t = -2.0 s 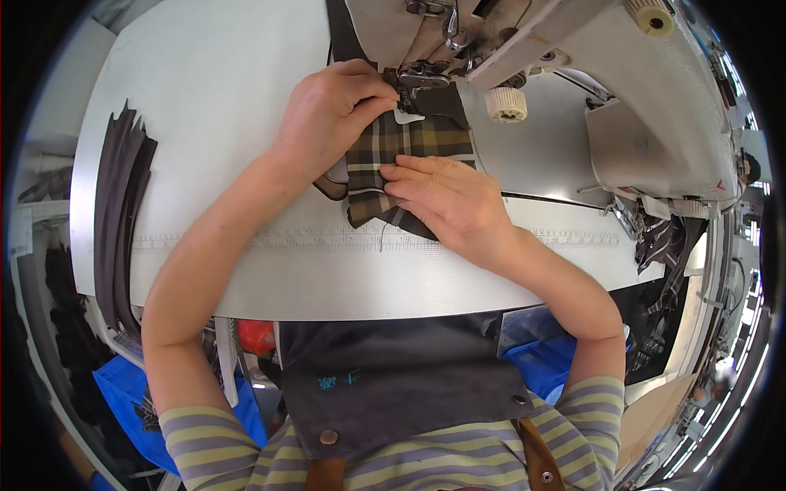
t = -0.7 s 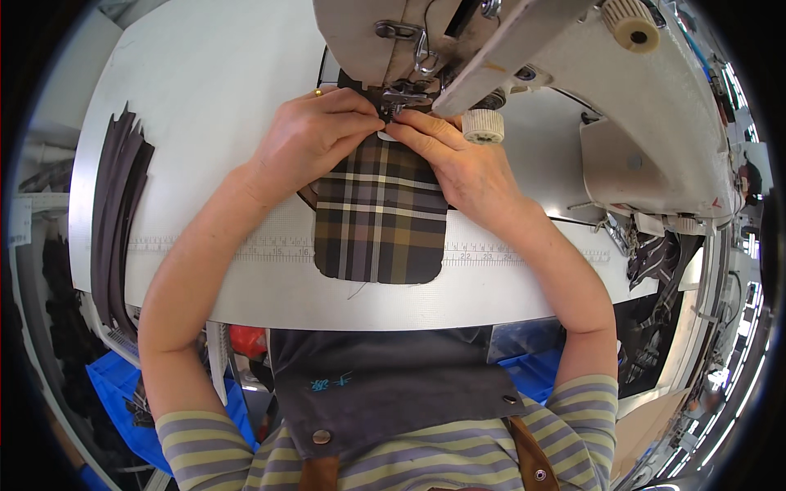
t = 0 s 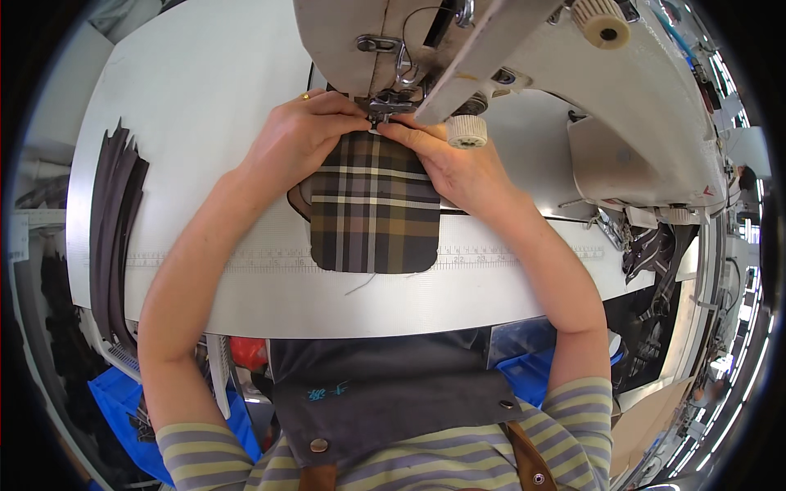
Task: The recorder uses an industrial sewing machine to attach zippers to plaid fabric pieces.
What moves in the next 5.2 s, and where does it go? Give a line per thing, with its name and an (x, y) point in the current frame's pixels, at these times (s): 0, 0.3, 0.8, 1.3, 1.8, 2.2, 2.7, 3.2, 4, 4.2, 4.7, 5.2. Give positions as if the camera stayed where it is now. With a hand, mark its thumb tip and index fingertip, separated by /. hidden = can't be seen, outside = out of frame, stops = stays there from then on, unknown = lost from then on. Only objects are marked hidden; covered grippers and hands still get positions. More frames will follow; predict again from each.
dark-lined plaid panel with sewn zipper: (375, 166) (374, 170) (377, 172) (326, 171) (275, 267) (277, 265) (274, 267) (270, 262) (192, 283) (165, 363) (188, 365) (192, 363)
metal thread snips with cord: (608, 227) (608, 227) (608, 227) (615, 237) (399, 272) (639, 202) (369, 287) (440, 187) (490, 202) stops
left hand: (339, 131)/(360, 122) (336, 133)/(362, 127) (309, 128)/(326, 110) (316, 227)/(318, 218) (314, 364)/(316, 361) (319, 361)/(318, 362) (322, 363)/(323, 363) (310, 368)/(307, 370) (120, 293)/(114, 245) (87, 362)/(84, 342) (116, 379)/(116, 364) (119, 381)/(117, 365)
right hand: (428, 147)/(389, 131) (414, 154)/(390, 137) (453, 204)/(448, 186) (610, 239)/(612, 226) (409, 281)/(412, 253) (581, 179)/(599, 172) (390, 294)/(386, 276) (429, 211)/(435, 185) (315, 349)/(308, 300) (271, 369)/(268, 365) (274, 354)/(264, 348) (273, 346)/(265, 340)

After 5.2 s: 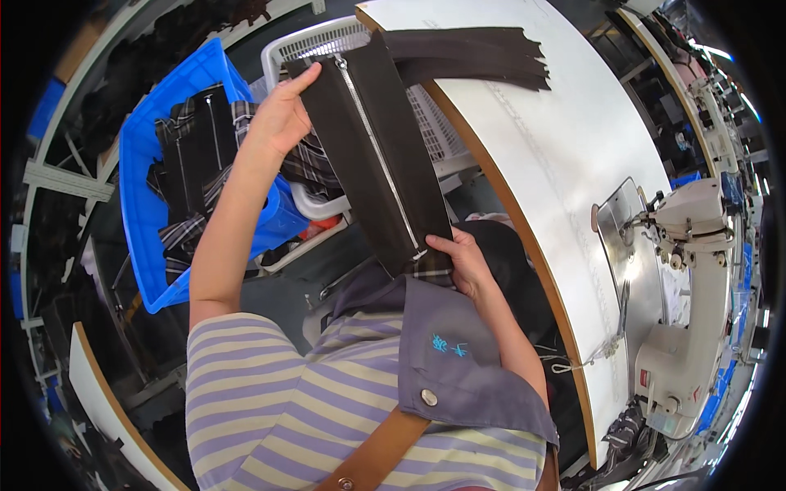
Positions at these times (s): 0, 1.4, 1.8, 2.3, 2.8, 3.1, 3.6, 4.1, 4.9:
dark-lined plaid panel with sewn zipper: (379, 160) (349, 152) (345, 151) (192, 149) hidden hidden hidden hidden hidden
metal thread snips with cord: (624, 304) (624, 304) (624, 304) (624, 304) (624, 304) (624, 304) (599, 317) (614, 340) (629, 367)
left hand: (313, 67)/(329, 65) (325, 42)/(327, 28) (305, 49)/(331, 22) (131, 81)/(127, 86) (449, 160)/(472, 150) (511, 356)/(526, 335) (617, 361)/(600, 356) (653, 383)/(649, 381) (649, 367)/(644, 365)
right hand: (428, 236)/(421, 227) (380, 289)/(355, 265) (380, 287)/(358, 267) (366, 276)/(352, 230) (589, 374)/(596, 361) (595, 384)/(602, 372) (605, 383)/(597, 375) (635, 411)/(632, 401) (632, 388)/(630, 387)

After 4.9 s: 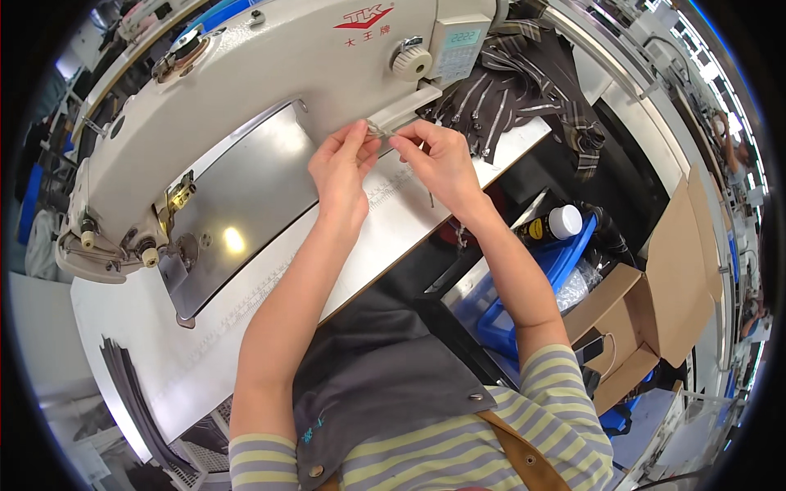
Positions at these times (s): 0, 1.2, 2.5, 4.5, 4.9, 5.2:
metal thread snips with cord: (379, 131) (429, 133) hidden hidden hidden hidden
plaid panel with zipper slot: (228, 451) (228, 451) (228, 451) (238, 321) (229, 318) (226, 317)
left hand: (359, 121)/(362, 123) (434, 121)/(428, 119) (154, 406)/(135, 399) (152, 290)/(149, 268) (196, 276)/(179, 266) (189, 249)/(187, 246)
right hand: (394, 144)/(397, 142) (453, 170)/(459, 163) (275, 221)/(274, 221) (233, 334)/(214, 300) (241, 297)/(214, 303) (242, 305)/(220, 306)

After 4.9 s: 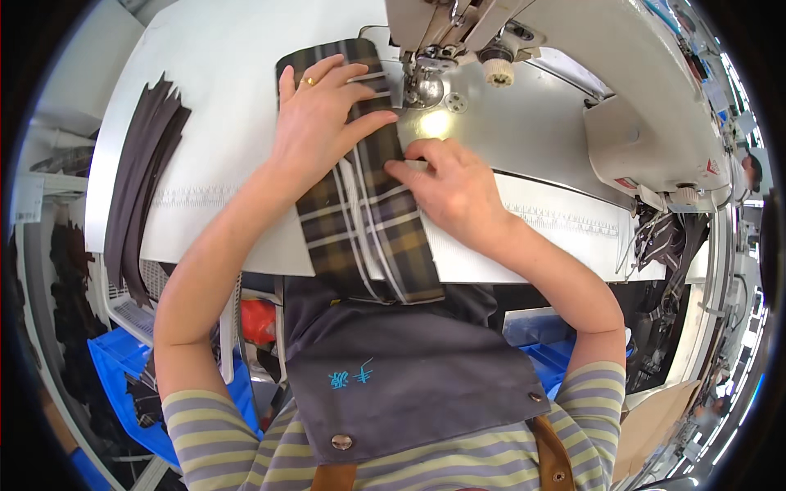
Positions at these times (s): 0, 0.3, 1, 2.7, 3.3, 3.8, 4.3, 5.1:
plaid panel with zipper slot: (352, 178) (349, 165) (406, 154) (388, 159) (376, 149) (379, 150) (391, 152) (425, 172)
dark zipper with metal teeth: hidden hidden hidden hidden hidden hidden (698, 224) (582, 239)
left hand: (384, 114)/(366, 85) (392, 82)/(388, 76) (389, 126)/(393, 97) (367, 129)/(374, 104) (352, 117)/(361, 98) (355, 113)/(365, 96) (362, 114)/(373, 96) (566, 253)/(565, 267)
right hand: (425, 183)/(395, 161) (419, 190)/(397, 170) (470, 132)/(460, 112) (658, 225)/(657, 233) (637, 210)/(643, 203) (658, 254)/(651, 269) (703, 226)/(697, 229) (654, 184)/(638, 167)

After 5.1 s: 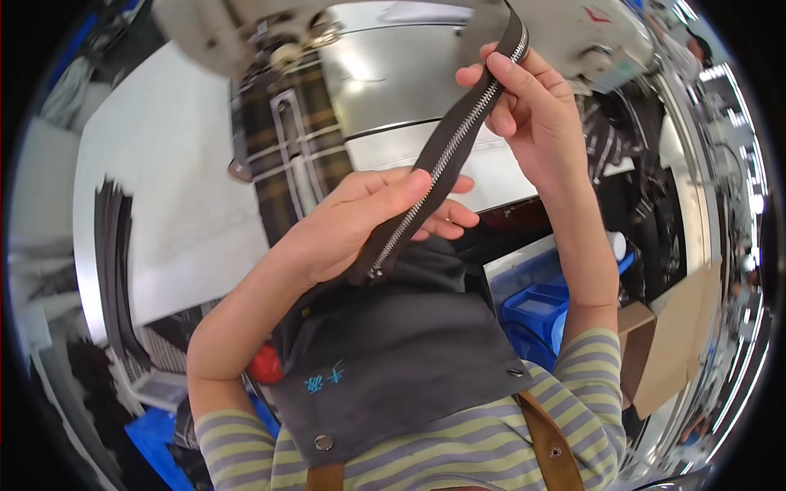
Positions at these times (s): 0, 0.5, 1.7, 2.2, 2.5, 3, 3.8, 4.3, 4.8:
plaid panel with zipper slot: (295, 153) (295, 153) (299, 172) (299, 167) (301, 165) (301, 165) (302, 163) (307, 159) (301, 171)
dark zipper with metal teeth: (452, 147) (382, 166) (317, 175) (312, 177) (313, 179) (313, 179) (334, 172) (331, 173) (316, 180)
dark lining fabric strip: hidden hidden hidden hidden hidden hidden hidden (111, 255) (242, 274)
left hand: (427, 167)/(466, 187) (379, 295)/(400, 270) (281, 140)/(279, 120) (271, 139)/(276, 122) (269, 141)/(279, 122) (272, 142)/(281, 122) (208, 196)/(214, 181) (114, 241)/(115, 241) (222, 308)/(239, 260)
right hand: (501, 54)/(479, 50) (379, 78)/(371, 90) (330, 122)/(310, 117) (320, 133)/(300, 127) (323, 132)/(301, 124) (321, 132)/(302, 121) (325, 123)/(308, 112) (321, 121)/(307, 112) (312, 129)/(304, 116)

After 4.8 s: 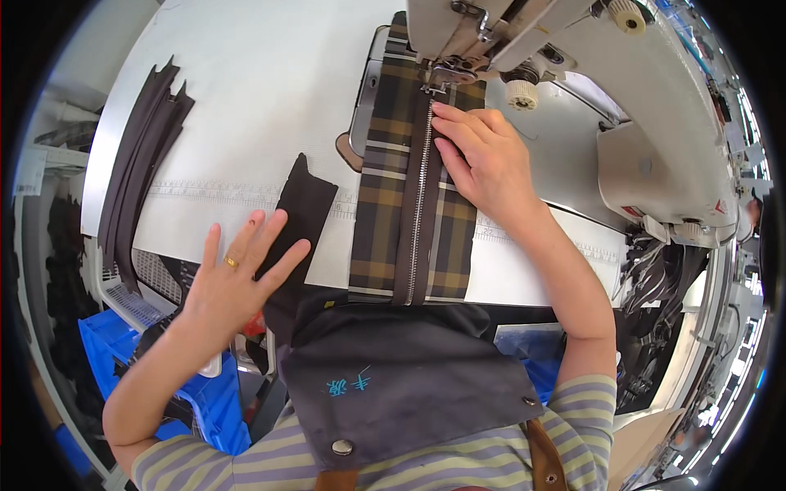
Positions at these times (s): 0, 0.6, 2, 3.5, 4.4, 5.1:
plaid panel with zipper slot: (409, 178) (440, 198) (445, 209) (445, 208) (443, 194) (445, 193)
dark lining fabric strip: (292, 252) (373, 206) (366, 198) (365, 202) (359, 194) (360, 195)
left hand: (251, 275)/(298, 238) (368, 144)/(406, 115) (378, 134)/(416, 112) (366, 140)/(419, 114) (401, 155)/(419, 111) (402, 152)/(420, 110)
right hand: (441, 142)/(442, 125) (434, 153)/(437, 129) (428, 158)/(438, 132) (433, 148)/(444, 108) (735, 224)/(729, 218) (487, 111)/(487, 108)

